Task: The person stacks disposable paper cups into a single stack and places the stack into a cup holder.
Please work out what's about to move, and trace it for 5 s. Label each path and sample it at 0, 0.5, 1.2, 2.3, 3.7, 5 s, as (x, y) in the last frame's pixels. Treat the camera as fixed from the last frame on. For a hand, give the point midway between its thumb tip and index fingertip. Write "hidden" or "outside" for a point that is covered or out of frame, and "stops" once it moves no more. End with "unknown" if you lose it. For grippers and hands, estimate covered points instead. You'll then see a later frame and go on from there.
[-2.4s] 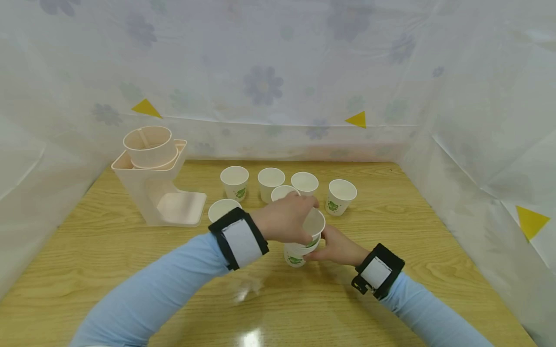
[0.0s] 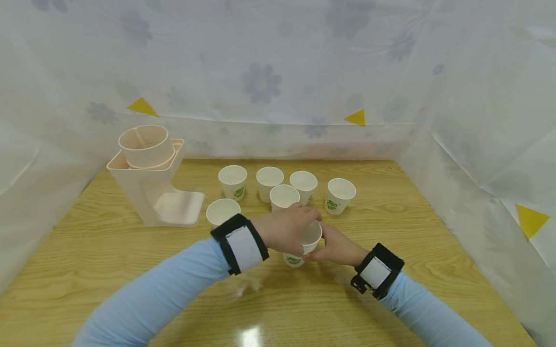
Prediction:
stack of white paper cups: (295, 256) (296, 256) (296, 256) (297, 254) (293, 243) (293, 244)
white paper cup with green logo: (223, 213) (223, 213) (223, 213) (223, 213) (230, 221) (286, 195)
left hand: (315, 237) (319, 234) (318, 236) (311, 232) (237, 211) (295, 189)

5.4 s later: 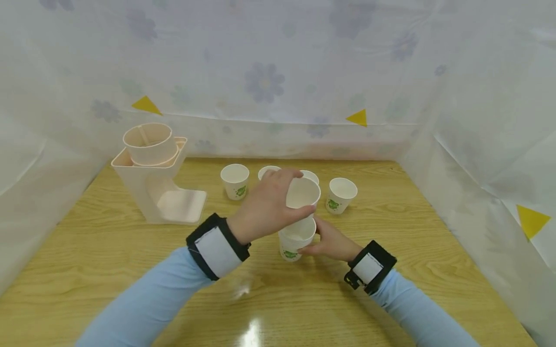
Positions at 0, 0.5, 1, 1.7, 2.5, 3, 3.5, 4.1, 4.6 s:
white paper cup with green logo: (301, 200) (300, 205) (303, 208) (300, 215) (301, 222) (301, 223) (302, 225) stops
left hand: (310, 193) (309, 197) (313, 201) (308, 210) (309, 218) (310, 220) (309, 222) (308, 226) (307, 227)

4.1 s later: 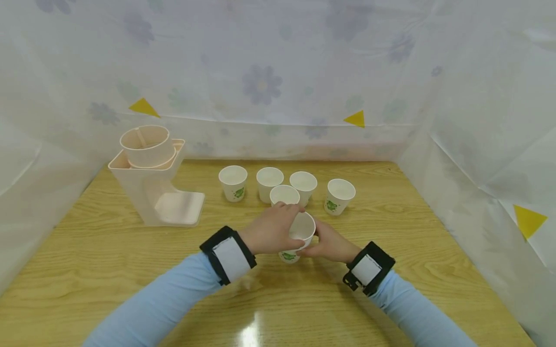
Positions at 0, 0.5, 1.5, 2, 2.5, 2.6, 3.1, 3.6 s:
white paper cup with green logo: (284, 196) (284, 196) (287, 199) (288, 199) (288, 198) (288, 199) (283, 202) (276, 205)
left hand: (306, 228) (305, 228) (293, 197) (290, 199) (289, 200) (289, 200) (284, 201) (279, 202)

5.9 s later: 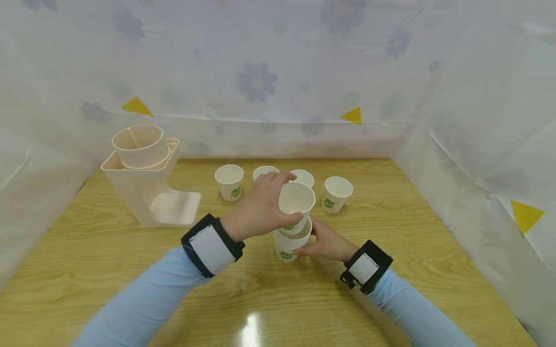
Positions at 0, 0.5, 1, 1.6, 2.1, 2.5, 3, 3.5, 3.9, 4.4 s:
stack of white paper cups: (289, 246) (289, 246) (288, 249) (288, 250) (288, 251) (288, 251) (290, 246) (290, 245) (291, 242) (288, 232)
white paper cup with green logo: (295, 206) (295, 211) (295, 217) (297, 222) (296, 225) (296, 226) (293, 226) hidden hidden hidden
left hand: (300, 197) (300, 205) (300, 211) (301, 216) (300, 219) (300, 221) (297, 220) (297, 231) (296, 231) (293, 221)
right hand: (293, 235) (294, 234) (294, 236) (294, 235) (294, 236) (295, 236) (295, 235) (295, 234) (314, 213) (337, 183)

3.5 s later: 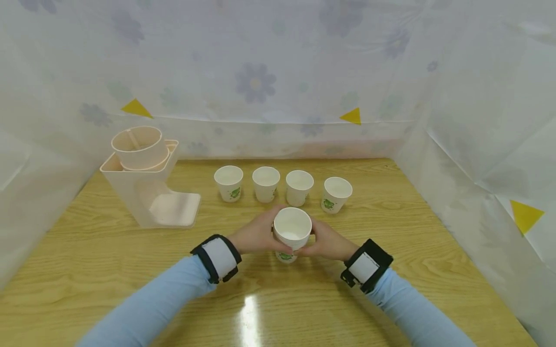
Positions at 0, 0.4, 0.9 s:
stack of white paper cups: (289, 246) (290, 243) (287, 233)
right hand: (294, 235) (314, 213) (337, 183)

